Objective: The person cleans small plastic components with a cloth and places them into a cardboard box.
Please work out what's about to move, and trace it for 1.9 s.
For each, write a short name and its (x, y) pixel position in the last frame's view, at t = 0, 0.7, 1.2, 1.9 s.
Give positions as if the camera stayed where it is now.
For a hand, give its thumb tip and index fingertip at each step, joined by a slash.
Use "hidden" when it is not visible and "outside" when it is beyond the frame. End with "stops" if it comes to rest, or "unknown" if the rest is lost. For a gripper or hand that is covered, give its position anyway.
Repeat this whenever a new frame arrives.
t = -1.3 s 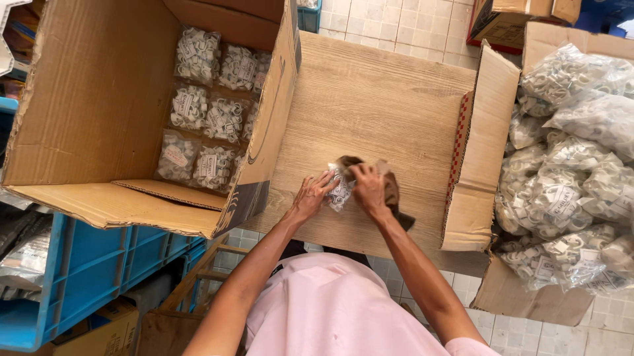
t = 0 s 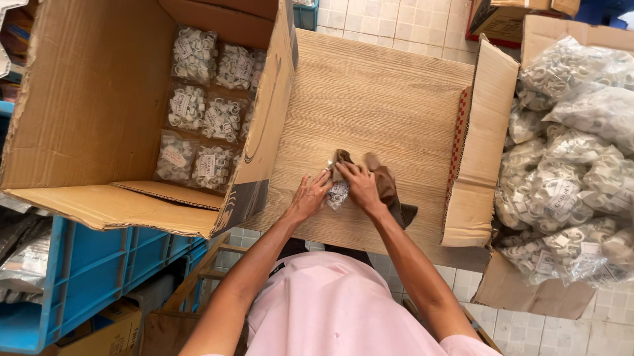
brown cloth: (382, 187) (387, 188) (381, 177) (399, 185)
right hand: (351, 179)/(337, 166) (362, 179)/(354, 164) (354, 168)/(340, 162) (374, 169)/(369, 166)

